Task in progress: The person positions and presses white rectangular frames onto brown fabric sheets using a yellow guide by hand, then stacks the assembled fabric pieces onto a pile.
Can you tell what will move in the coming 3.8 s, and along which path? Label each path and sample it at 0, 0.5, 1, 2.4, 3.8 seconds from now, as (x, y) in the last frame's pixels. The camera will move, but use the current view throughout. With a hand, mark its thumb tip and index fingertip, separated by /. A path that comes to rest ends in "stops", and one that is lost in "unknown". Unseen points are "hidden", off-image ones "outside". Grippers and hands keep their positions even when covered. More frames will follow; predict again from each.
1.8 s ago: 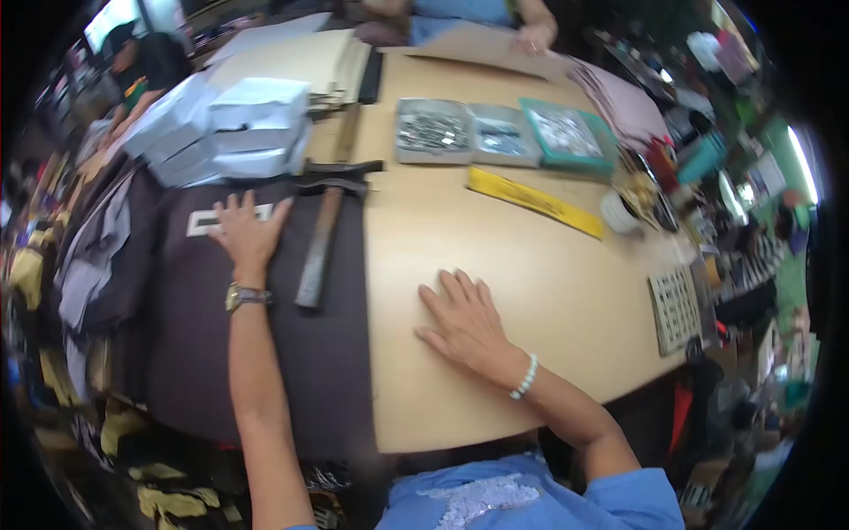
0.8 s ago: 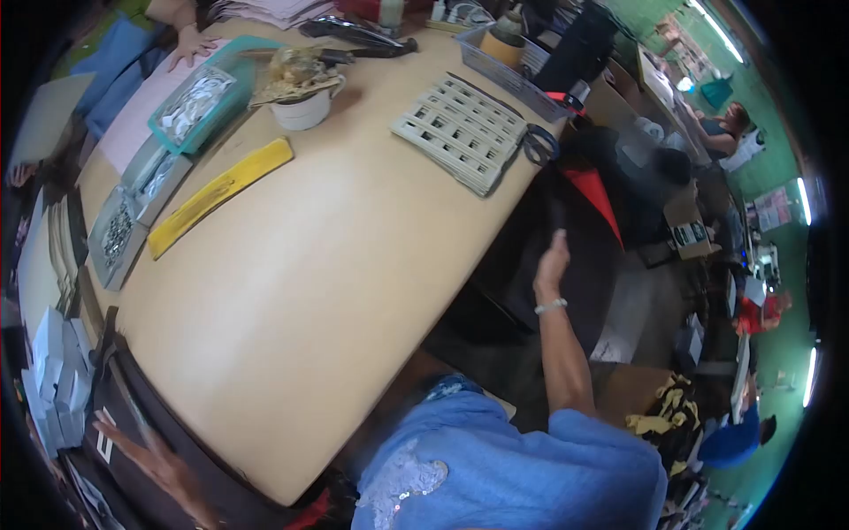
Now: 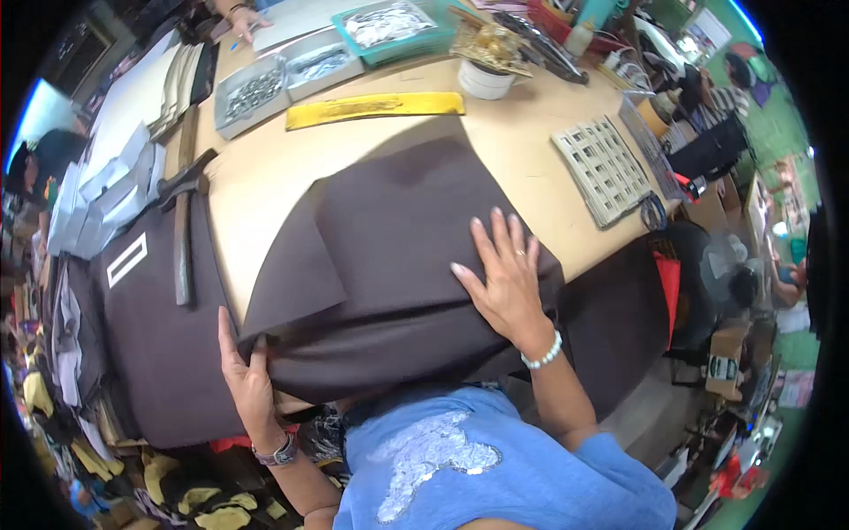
yellow guide strip: (375, 107) (375, 107) (369, 108) (379, 231) (385, 227)
brown fabric sheet: (398, 272) (398, 286) (386, 291) (415, 293) (415, 293)
left hand: (263, 340)/(224, 305) (452, 350)/(423, 289) (450, 360)/(438, 303) (328, 306)/(297, 279) unknown
right hand: (456, 268)/(479, 221) (490, 290)/(520, 248) (369, 105)/(379, 86) (470, 222)/(474, 197) (467, 224)/(475, 194)

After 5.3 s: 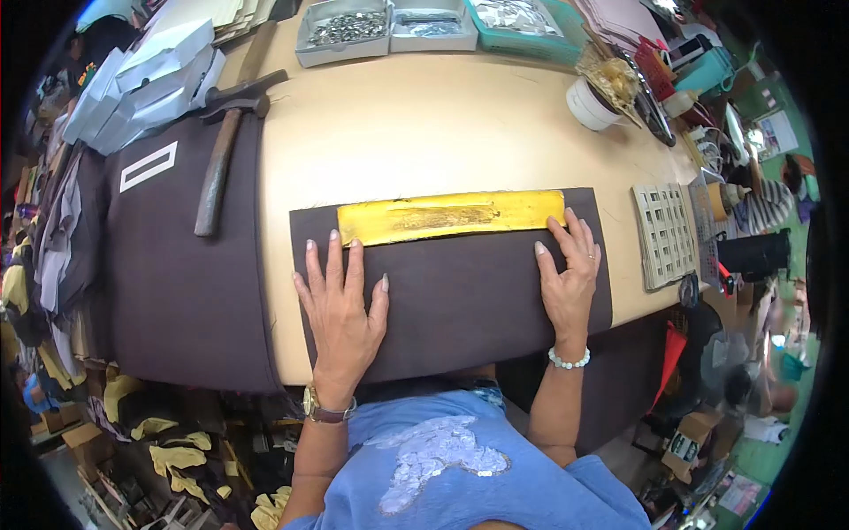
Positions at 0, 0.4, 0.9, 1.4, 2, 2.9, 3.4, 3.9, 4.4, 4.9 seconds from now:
yellow guide strip: (451, 216) (456, 216) (465, 215) (468, 213) (468, 213) (466, 212) (463, 214) (443, 216) stops
white rectangular frame: hidden hidden hidden hidden (685, 237) (640, 234) (656, 164) (454, 270) (437, 252) (443, 248)
left hand: (376, 285)/(353, 243) (376, 284)/(353, 242) (375, 259)/(390, 219) (388, 253)/(389, 218) (389, 251)/(389, 218) (380, 261)/(390, 222) (386, 239)/(390, 225) (375, 221)/(382, 214) (386, 257)/(382, 217) (384, 255)/(381, 218)
right hand: (540, 248)/(551, 222) (540, 248)/(552, 222) (571, 231)/(574, 220) (658, 281)/(670, 277) (664, 277)/(668, 277) (648, 181)/(649, 189) (685, 204)/(688, 205) (545, 256)/(542, 224) (525, 240)/(530, 211) (533, 248)/(549, 217)

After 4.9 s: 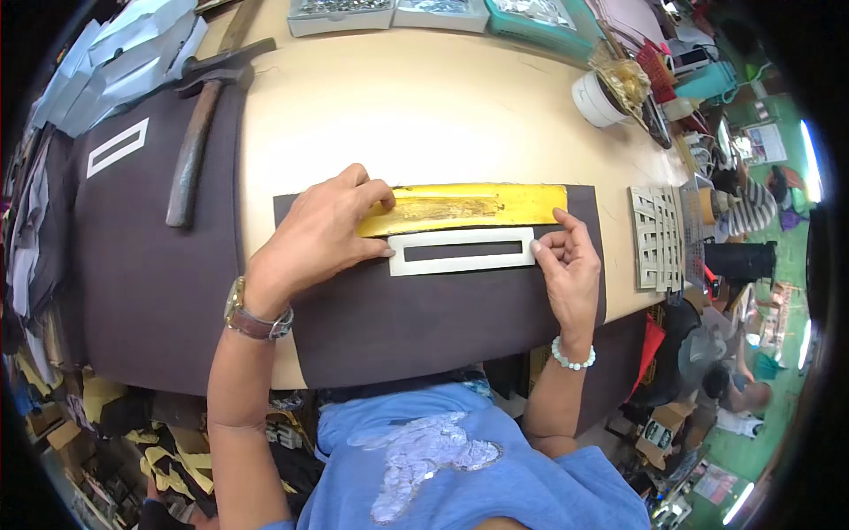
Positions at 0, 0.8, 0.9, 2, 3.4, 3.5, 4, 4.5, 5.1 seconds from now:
yellow guide strip: (454, 207) (457, 206) (457, 207) (467, 211) (465, 204) (444, 172) (454, 72) stops
brown fabric sheet: (444, 298) (444, 298) (444, 298) (444, 298) (444, 298) (444, 298) (438, 253) (226, 383) (156, 287)
white rectangular frame: (462, 250) (463, 248) (462, 249) (502, 288) (484, 309) (484, 309) (484, 309) (127, 373) (77, 170)
left hand: (382, 249)/(380, 208) (385, 252)/(382, 206) (384, 253)/(382, 207) (374, 290)/(403, 263) (349, 345)/(317, 302) (349, 341)/(301, 297) (353, 320)/(307, 272) (116, 446)/(67, 416) (60, 257)/(44, 252)
right hand: (536, 245)/(552, 214) (532, 243)/(550, 216) (531, 244)/(549, 218) (407, 288)/(403, 236) (508, 240)/(502, 203) (467, 205)/(452, 175) (586, 235)/(608, 223) (461, 161)/(454, 145) (184, 194)/(191, 135)

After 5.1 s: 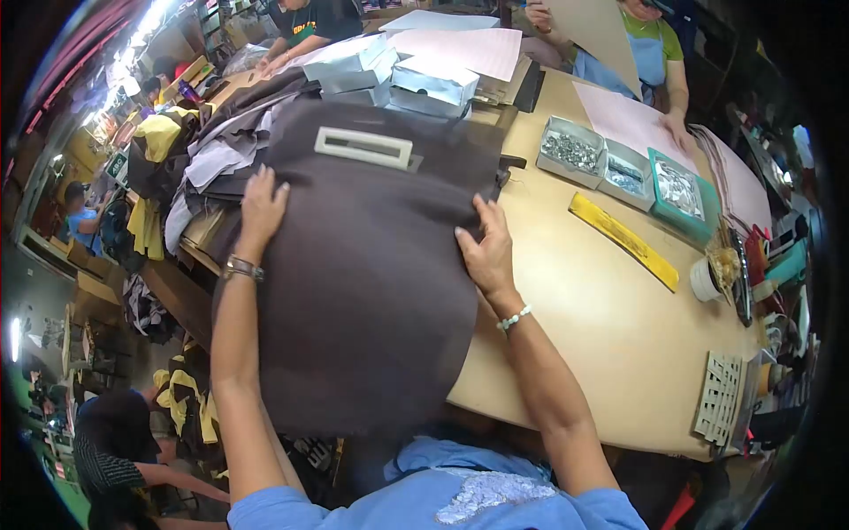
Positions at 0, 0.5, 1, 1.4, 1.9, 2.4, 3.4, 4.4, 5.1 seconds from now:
brown fabric sheet: (371, 272) (375, 269) (376, 261) (385, 255) (385, 246) (368, 252) (377, 250) stops
brown fabric sheet: (659, 492) (659, 492) (659, 492) (659, 492) (659, 492) (659, 492) (659, 492) (659, 492) (642, 507)
white rectangular frame: (363, 147) (378, 163) (378, 163) (390, 156) stops
wooden-handled hammer: (508, 163) (508, 163) (508, 163) (508, 163) (508, 163) (508, 163) (400, 198) (464, 200) (464, 200)
left hand: (284, 186)/(267, 168) (316, 177)/(302, 173) (339, 153)/(335, 155) (348, 138)/(344, 140) (382, 138)/(352, 123) (425, 156)/(397, 141) (424, 165)/(404, 144) (433, 162)/(399, 141) (474, 177)/(459, 129)
right hand: (459, 231)/(478, 199) (463, 226)/(479, 201) (463, 218)/(474, 203) (464, 219)/(476, 201) (467, 217)/(482, 200) (501, 206)/(505, 187) (396, 169)/(423, 133) (538, 335)/(560, 306) (644, 481)/(652, 483)

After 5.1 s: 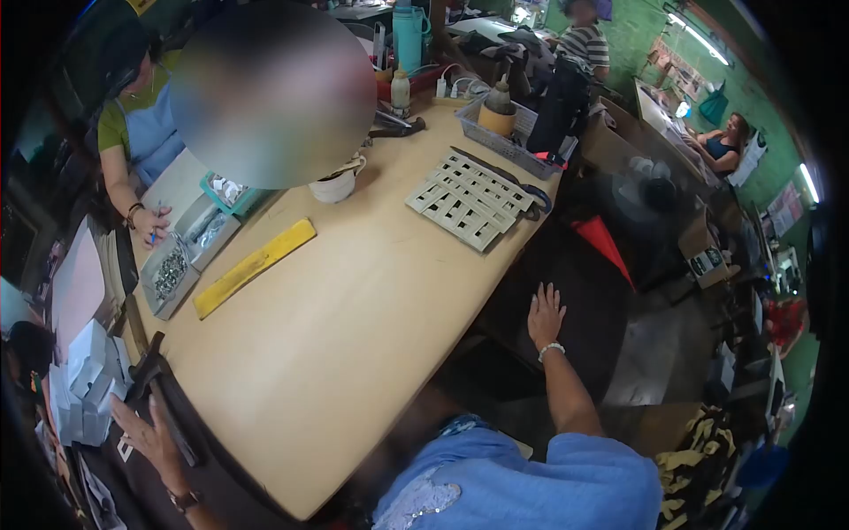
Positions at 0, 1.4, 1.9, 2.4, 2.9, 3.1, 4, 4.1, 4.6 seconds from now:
yellow guide strip: (255, 266) (255, 266) (253, 267) (287, 389) (301, 375) (291, 355) stops
brown fabric sheet: (557, 311) (328, 381) (338, 393) (363, 386) stops
left hand: (146, 402)/(111, 395) (403, 422)/(346, 378) (404, 426)/(370, 389) (421, 424)/(378, 391) (280, 441)/(244, 432) (275, 424)/(249, 413) stops
right hand: (531, 296)/(542, 282) (376, 355)/(378, 321) (249, 272)/(254, 252) (282, 346)/(274, 330) (363, 321)/(358, 294) (358, 316)/(351, 290) (356, 327)/(347, 295) (353, 328)/(346, 295) unknown

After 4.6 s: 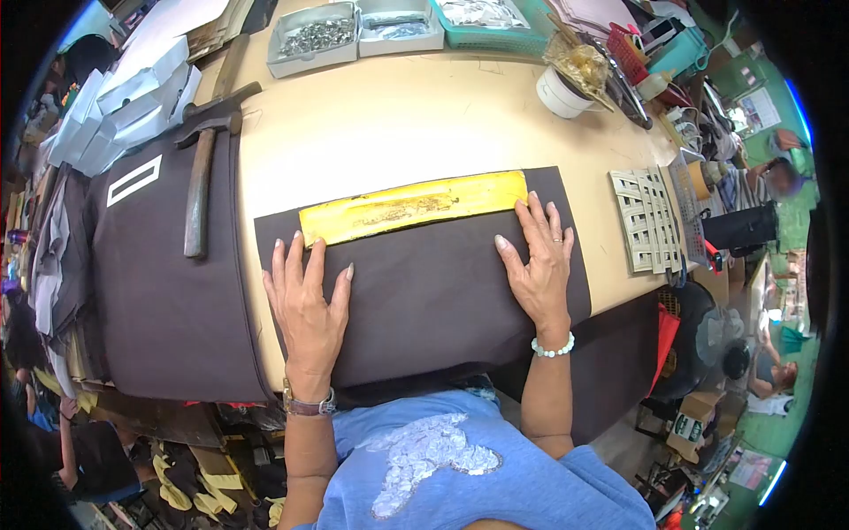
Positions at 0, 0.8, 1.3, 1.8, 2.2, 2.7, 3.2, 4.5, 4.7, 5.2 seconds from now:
yellow guide strip: (409, 207) (406, 206) (416, 203) (436, 202) (437, 201) (436, 200) (405, 204) stops
white rectangular frame: hidden hidden hidden hidden (658, 222) (630, 179) (429, 244) stops

